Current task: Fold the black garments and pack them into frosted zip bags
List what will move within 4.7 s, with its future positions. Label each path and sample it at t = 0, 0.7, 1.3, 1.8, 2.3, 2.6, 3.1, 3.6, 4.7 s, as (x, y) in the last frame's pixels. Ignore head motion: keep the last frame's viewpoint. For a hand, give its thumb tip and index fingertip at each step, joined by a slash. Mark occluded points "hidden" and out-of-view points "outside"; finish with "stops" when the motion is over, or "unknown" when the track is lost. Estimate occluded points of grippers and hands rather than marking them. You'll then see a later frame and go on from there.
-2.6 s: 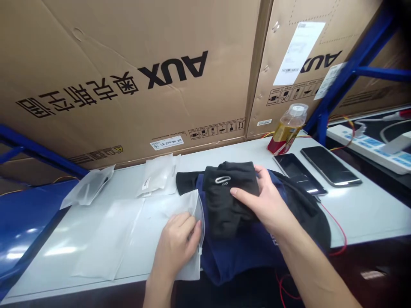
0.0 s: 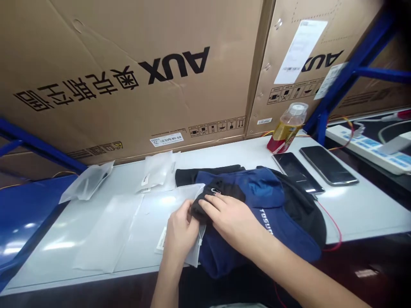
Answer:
frosted zip bag: (177, 217) (176, 217) (174, 220) (175, 219) (172, 221) (173, 222) (170, 221) stops
folded black garment with white logo: (217, 201) (215, 206) (210, 214) (207, 220) (206, 224) (204, 226) (208, 221) (208, 225) (201, 222)
left hand: (196, 212)/(200, 211) (191, 204)/(193, 212) (193, 211)/(195, 207) (190, 209)/(187, 187) (193, 195)/(197, 197) (193, 198)/(194, 191) (197, 204)/(199, 195) (195, 213)/(197, 192) (188, 220)/(190, 203)
right hand: (217, 213)/(200, 200) (208, 222)/(201, 219) (205, 211)/(200, 196) (215, 209)/(200, 205) (210, 214)/(191, 209) (199, 212)/(194, 205) (204, 194)/(205, 191) (206, 203)/(203, 209) (201, 234)/(193, 223)

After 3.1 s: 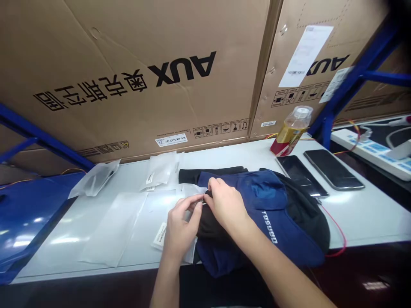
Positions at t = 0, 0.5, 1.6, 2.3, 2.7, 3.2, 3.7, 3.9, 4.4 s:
folded black garment with white logo: (211, 221) (211, 224) (204, 221) (203, 224) (203, 224) (202, 223) (198, 219) (195, 221) (192, 222)
left hand: (200, 203)/(203, 195) (198, 212)/(201, 192) (192, 218)/(194, 202) (193, 240)/(192, 250) (193, 242)/(194, 243) (190, 249)/(194, 245) (186, 222)/(187, 199) (187, 225)/(187, 200) (183, 221)/(183, 199)
right hand: (208, 194)/(209, 191) (210, 202)/(206, 209) (204, 232)/(197, 222) (202, 225)/(194, 222) (201, 220)/(197, 220) (201, 219)/(197, 216) (202, 237)/(189, 223) (196, 237)/(188, 227) (191, 233)/(192, 233)

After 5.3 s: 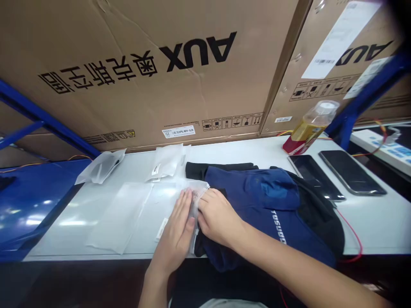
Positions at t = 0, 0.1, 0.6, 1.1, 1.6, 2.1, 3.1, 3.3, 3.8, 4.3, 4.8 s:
frosted zip bag: (179, 213) (178, 213) (177, 212) (176, 212) (178, 213) (181, 216) (190, 209) (190, 207) (192, 205) (190, 205) (193, 207)
folded black garment with white logo: (200, 216) (199, 217) (201, 221) (200, 219) (195, 216) (190, 211) (197, 212) (196, 211) (196, 207) (192, 207) (196, 207)
left hand: (192, 217)/(192, 193) (189, 216)/(191, 193) (190, 213)/(195, 192) (198, 218)/(196, 191) (195, 213)/(195, 187) (194, 213)/(191, 186) (189, 218)/(192, 204) (193, 218)/(200, 203) (196, 211)/(201, 200) (189, 208)/(195, 196) (207, 218)/(212, 194)
right hand: (198, 213)/(189, 205) (199, 220)/(189, 209) (203, 233)/(192, 217) (213, 223)/(200, 212) (207, 221)/(196, 218) (195, 222)/(190, 222) (207, 212)/(206, 191) (216, 211)/(213, 181) (209, 203)/(219, 177) (204, 217)/(204, 218) (219, 217)/(219, 214)

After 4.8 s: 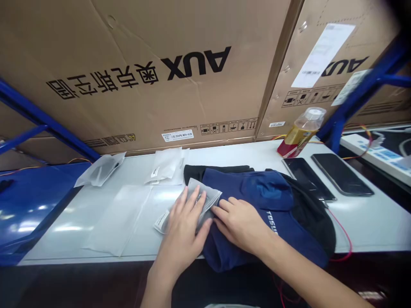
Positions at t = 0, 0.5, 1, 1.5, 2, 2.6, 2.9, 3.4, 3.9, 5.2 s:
frosted zip bag: (191, 208) (191, 213) (182, 214) (188, 213) (187, 218) (197, 218) (192, 217) (193, 211) (190, 214) (137, 165)
folded black garment with white logo: (194, 208) (193, 214) (186, 215) (193, 212) (190, 217) (199, 219) (196, 217) (194, 213) (193, 215) (141, 164)
left hand: (204, 219)/(210, 194) (183, 248)/(191, 226) (179, 239)/(193, 225) (183, 242)/(191, 232) (180, 243)/(189, 225) (185, 252)/(199, 237) (193, 240)/(204, 219) (194, 229)/(204, 214) (184, 229)/(198, 219) (151, 166)/(148, 159)
right hand: (217, 217)/(216, 214) (205, 234)/(198, 233) (191, 214)/(192, 210) (190, 241)/(191, 241) (207, 217)/(204, 221) (220, 213)/(217, 217) (211, 227)/(211, 231) (208, 222)/(205, 222) (225, 206)/(223, 208) (245, 209)/(239, 199)

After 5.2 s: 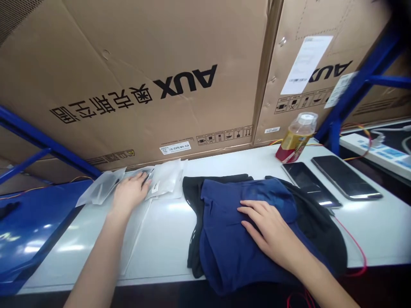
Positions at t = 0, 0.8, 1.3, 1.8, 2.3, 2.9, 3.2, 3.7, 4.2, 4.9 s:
navy garment with white lettering: (250, 231) (259, 233) (261, 239) (256, 239) (253, 224) (252, 219) (253, 219) (256, 218) (250, 219) (238, 210)
left hand: (150, 182)/(148, 174) (205, 229)/(211, 221) (208, 192)/(213, 195) (224, 271)/(228, 243) (211, 238)/(208, 245) (212, 220)/(215, 206) (228, 225)/(240, 216) (248, 237)/(262, 225) (279, 254)/(280, 225) (244, 239)/(257, 221)
right hand: (246, 223)/(239, 212) (275, 203)/(269, 191) (294, 195)/(286, 193) (307, 260)/(290, 227) (320, 248)/(307, 234) (298, 216)/(296, 212) (304, 220)/(300, 213) (320, 215)/(308, 202) (288, 215)/(299, 208) (268, 244)/(247, 226)

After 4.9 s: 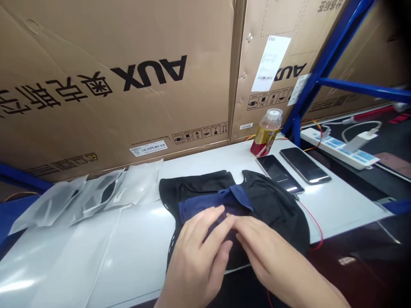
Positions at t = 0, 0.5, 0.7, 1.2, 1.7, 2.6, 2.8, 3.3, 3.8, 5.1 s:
navy garment with white lettering: (215, 210) (213, 213) (214, 216) (216, 220) (226, 196) (223, 209) (225, 210) (231, 195) (231, 195) (213, 208)
frosted zip bag: (137, 185) (137, 185) (137, 185) (137, 185) (137, 185) (137, 185) (139, 182) (189, 202) (194, 207) (180, 211)
left hand: (221, 240)/(233, 218) (218, 228)/(227, 217) (221, 229)/(225, 205) (222, 230)/(225, 204) (214, 239)/(224, 222) (170, 195)/(168, 184) (142, 188)/(141, 182) (191, 222)/(193, 215) (186, 226)/(189, 221) (188, 225)/(191, 221)
right hand: (244, 240)/(225, 225) (236, 231)/(221, 208) (242, 226)/(225, 203) (236, 216)/(235, 200) (228, 205)/(231, 202) (229, 216)/(221, 193) (232, 219)/(223, 200) (211, 219)/(197, 215) (212, 224)/(197, 224) (217, 201)/(227, 190)

